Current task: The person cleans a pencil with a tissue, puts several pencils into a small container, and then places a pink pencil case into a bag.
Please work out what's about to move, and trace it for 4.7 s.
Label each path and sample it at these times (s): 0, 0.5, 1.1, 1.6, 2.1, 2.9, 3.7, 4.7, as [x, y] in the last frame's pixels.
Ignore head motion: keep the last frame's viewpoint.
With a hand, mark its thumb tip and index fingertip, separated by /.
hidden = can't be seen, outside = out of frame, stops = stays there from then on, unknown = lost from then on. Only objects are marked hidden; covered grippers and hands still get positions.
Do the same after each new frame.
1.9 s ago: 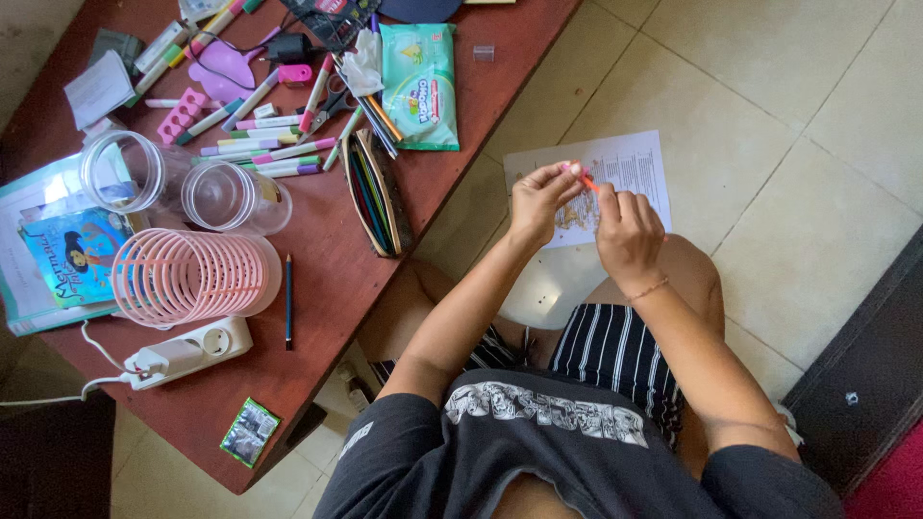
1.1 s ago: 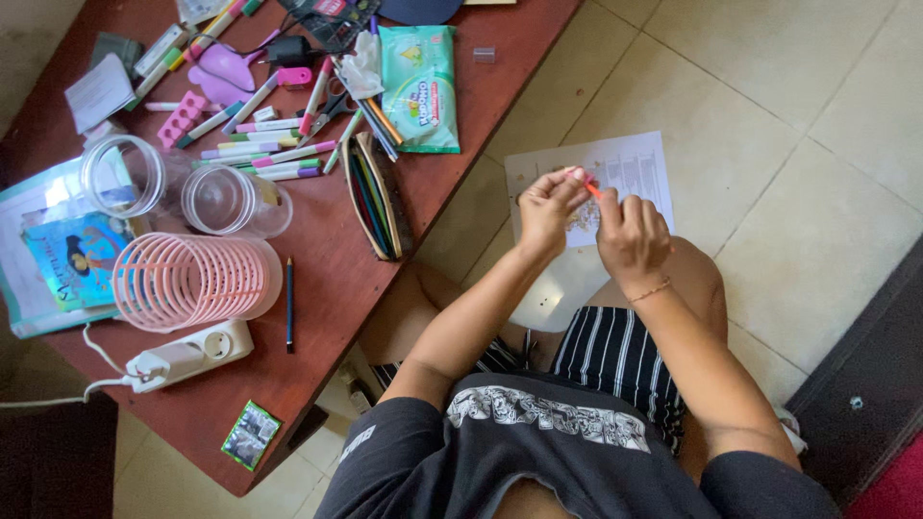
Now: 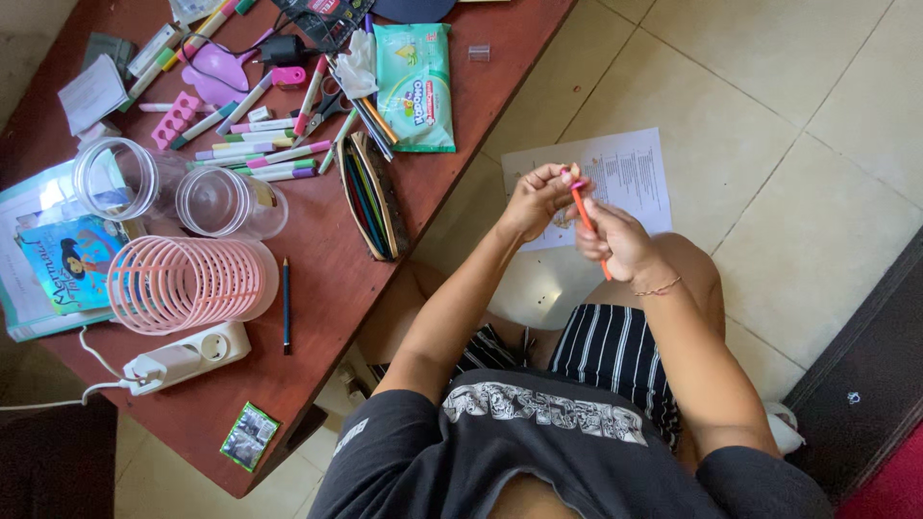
bright orange pencil: [591, 234] [592, 242] [593, 256] [603, 210] [601, 257] [610, 240] [422, 178] [399, 186]
small pink pencil sharpener: [575, 182] [583, 188] [585, 201] [594, 191] [581, 173] hidden hidden hidden
left hand: [567, 176]/[572, 173] [570, 183]/[578, 180] [574, 193]/[583, 193] [585, 188]/[591, 186] [571, 166]/[588, 164] [591, 199]/[588, 189] [367, 201]/[359, 190] [372, 184]/[374, 167]
right hand: [592, 202]/[577, 217] [590, 213]/[578, 221] [587, 228]/[583, 229] [602, 215]/[607, 214] [607, 231]/[587, 242] [620, 218]/[603, 227] [421, 150]/[425, 145] [395, 169]/[405, 155]

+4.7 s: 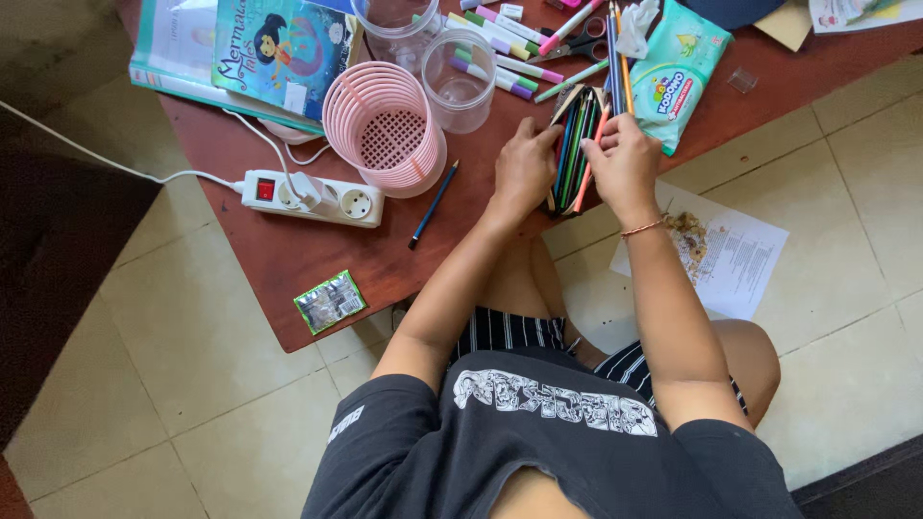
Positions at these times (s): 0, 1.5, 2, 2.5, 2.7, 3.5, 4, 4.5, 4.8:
bright orange pencil: [591, 161] [575, 143] [575, 143] [575, 143] [575, 143] [575, 143] hidden hidden hidden
crumpled white tissue: [636, 27] [636, 27] [636, 27] [636, 27] [636, 27] [639, 26] [548, 118] [711, 47] [626, 116]
dark purple pencil: hidden hidden [633, 43] [599, 70] [585, 82] [522, 132] [543, 118] [618, 129] [631, 106]
grey pencil: hidden hidden hidden [567, 129] [521, 151] [511, 184] [515, 174] [519, 164] [519, 164]
dark green pencil: hidden hidden hidden hidden [509, 135] [500, 161] stops
yellow-orange pencil: [626, 81] [625, 48] [633, 44] [547, 135] [512, 154] [488, 160] stops
left hand: [550, 141]/[563, 127] [563, 146]/[557, 112] [552, 137]/[548, 113] [554, 127]/[567, 120] [513, 139]/[527, 147] [510, 148]/[523, 157] [531, 145]/[549, 167] [590, 160]/[594, 189] [602, 142]/[610, 174]
right hand: [583, 141]/[602, 135] [615, 102]/[635, 81] [632, 89]/[645, 85] [547, 163]/[534, 159] [510, 184]/[499, 186] [634, 44]/[649, 12] [574, 116]/[579, 122] [709, 41]/[714, 43] [637, 108]/[620, 107]

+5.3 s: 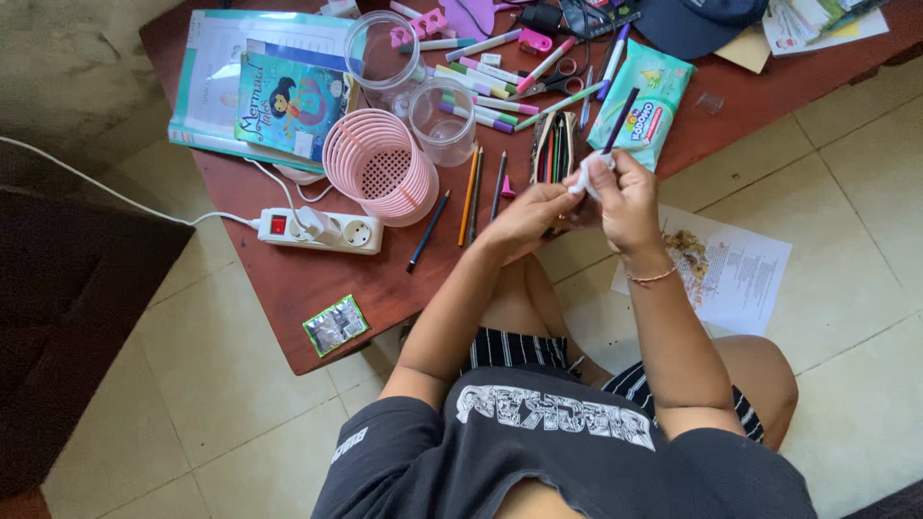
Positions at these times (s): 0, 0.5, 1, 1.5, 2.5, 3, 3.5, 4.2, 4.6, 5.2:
crumpled white tissue: [590, 174] [607, 191] [700, 182] [678, 218] [646, 216] [572, 206] [558, 200] [573, 204] [588, 219] [569, 281]
dark purple pencil: [611, 140] [580, 187] [543, 153] [553, 143] [560, 164] [560, 164] hidden hidden hidden hidden
grey pencil: [498, 187] [498, 187] [498, 187] [498, 187] [498, 187] [519, 183] [566, 187] [587, 184] [598, 202] [551, 182]
left hand: [576, 176]/[579, 205] [547, 194]/[555, 192] [555, 197]/[542, 192] [569, 182]/[549, 175] [503, 230]/[486, 224] [512, 220]/[503, 220] [544, 237]/[536, 231] [556, 231]/[553, 229] [544, 195]/[542, 187] [551, 147]/[554, 159]
right hand: [595, 159]/[586, 170] [600, 198]/[599, 196] [688, 178]/[688, 187] [671, 211]/[668, 219] [652, 210]/[643, 208] [600, 188]/[574, 183] [561, 179]/[543, 187] [578, 175]/[548, 186] [583, 196]/[564, 216] [560, 264]/[556, 296]

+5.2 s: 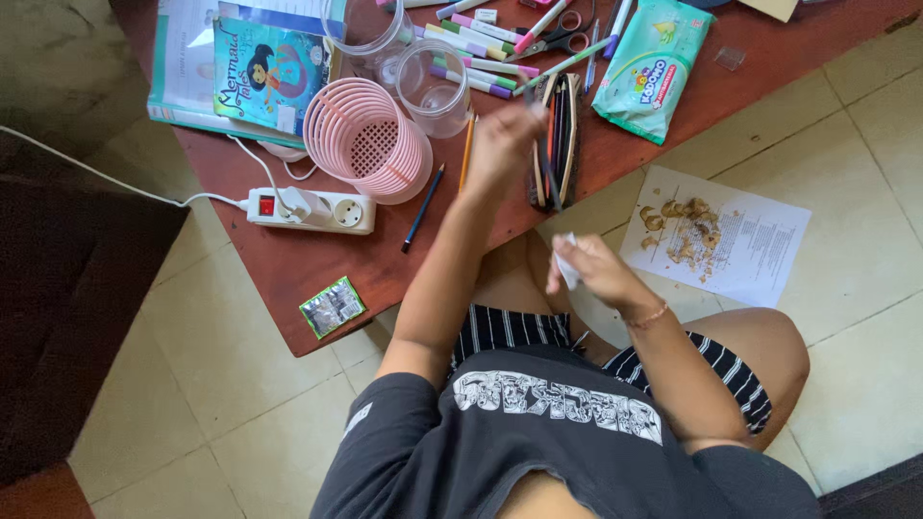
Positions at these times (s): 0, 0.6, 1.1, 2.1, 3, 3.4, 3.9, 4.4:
brown patterned pencil case: [555, 143] [555, 143] [555, 143] [543, 132] [527, 133] [520, 134] [525, 136] [541, 129]
crumpled white tissue: [567, 261] [651, 236] [631, 216] [576, 158] [578, 206] [579, 218] stops
grey pencil: [545, 156] [557, 118] hidden hidden hidden hidden hidden hidden
left hand: [546, 118]/[549, 131] [569, 125]/[548, 119] [552, 134]/[527, 94] [532, 93]/[579, 91] [528, 102]/[551, 93] [530, 110]/[533, 82] [548, 120]/[545, 81] [558, 111]/[562, 106]
right hand: [558, 243]/[555, 276] [651, 211]/[631, 242] [623, 189]/[616, 170] [569, 147]/[572, 94] [529, 206]/[570, 144] [560, 191]/[570, 156] [562, 199]/[568, 164] [547, 200]/[570, 159]

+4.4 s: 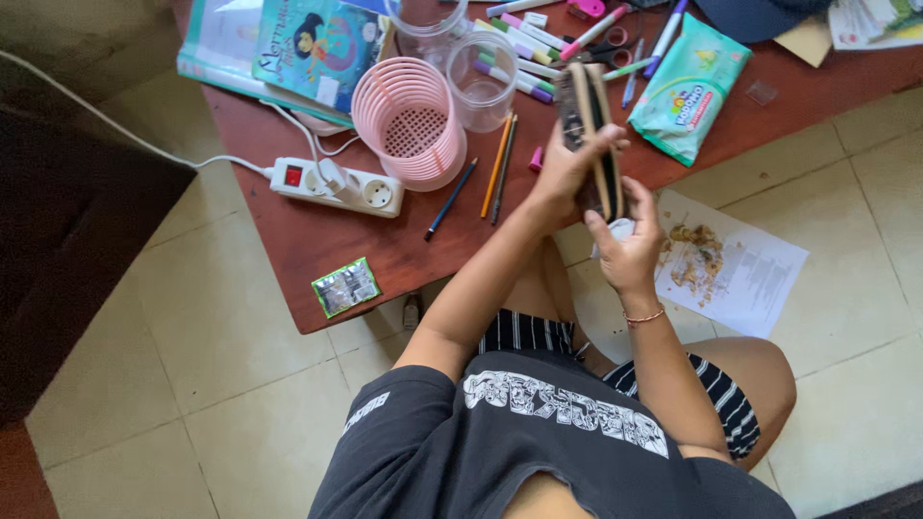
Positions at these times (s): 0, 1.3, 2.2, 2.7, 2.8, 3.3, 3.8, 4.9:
crumpled white tissue: [617, 232] [642, 205] [652, 180] [665, 176] [693, 167] [701, 199] [702, 215] [746, 250]
dark green pencil: [503, 170] [515, 146] [593, 184] [641, 207] [650, 210] [656, 208] [703, 210] [749, 245]
left hand: [607, 127]/[608, 122] [528, 176]/[508, 160] [611, 190]/[611, 185] [635, 212]/[638, 231] [633, 216]/[630, 241] [635, 217]/[635, 248] [646, 260]/[645, 288] [673, 294]/[685, 319]
right hand: [585, 212]/[614, 176] [649, 192]/[654, 160] [674, 174]/[654, 161] [677, 167]/[649, 176] [708, 155]/[672, 163] [721, 195]/[686, 182] [725, 197]/[682, 209] [776, 237]/[722, 251]

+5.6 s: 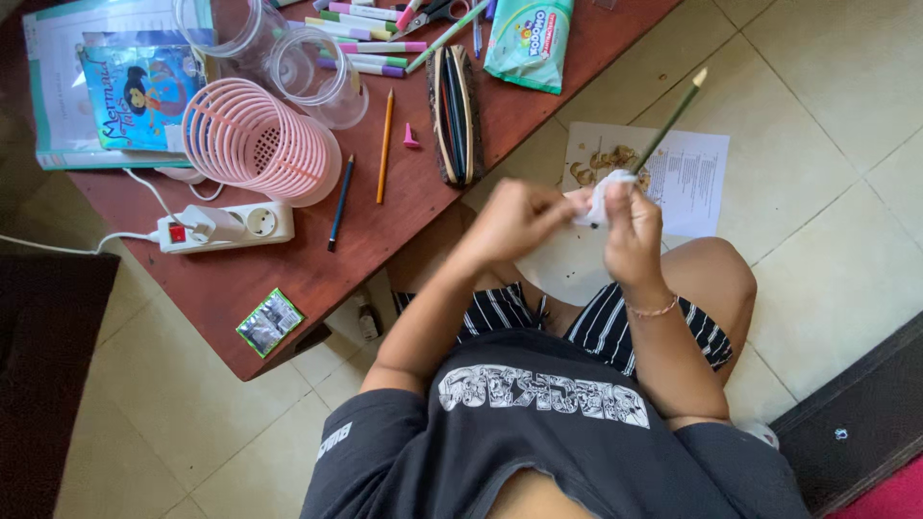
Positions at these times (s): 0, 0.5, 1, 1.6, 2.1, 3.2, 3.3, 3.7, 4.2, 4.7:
crumpled white tissue: [607, 198] [589, 221] [605, 236] [643, 211] [634, 179] [628, 196] [632, 195] [631, 225] hidden hidden
dark green pencil: [648, 150] [592, 166] [621, 166] [583, 97] [593, 121] [613, 134] [615, 135] [625, 142] [618, 141] [629, 159]
left hand: [569, 201]/[570, 208] [596, 123]/[593, 164] [633, 119]/[615, 164] [572, 30]/[571, 89] [580, 63]/[589, 111] [605, 80]/[608, 132] [608, 80]/[610, 134] [620, 84]/[612, 142] [643, 87]/[623, 127] [648, 64]/[617, 123]
right hand: [617, 194]/[584, 208] [602, 196]/[575, 223] [619, 214]/[590, 237] [656, 201]/[630, 224] [652, 175]/[629, 168] [608, 197]/[609, 217] [616, 194]/[614, 216] [637, 202]/[632, 249] [606, 175]/[629, 167] [635, 199]/[643, 233]

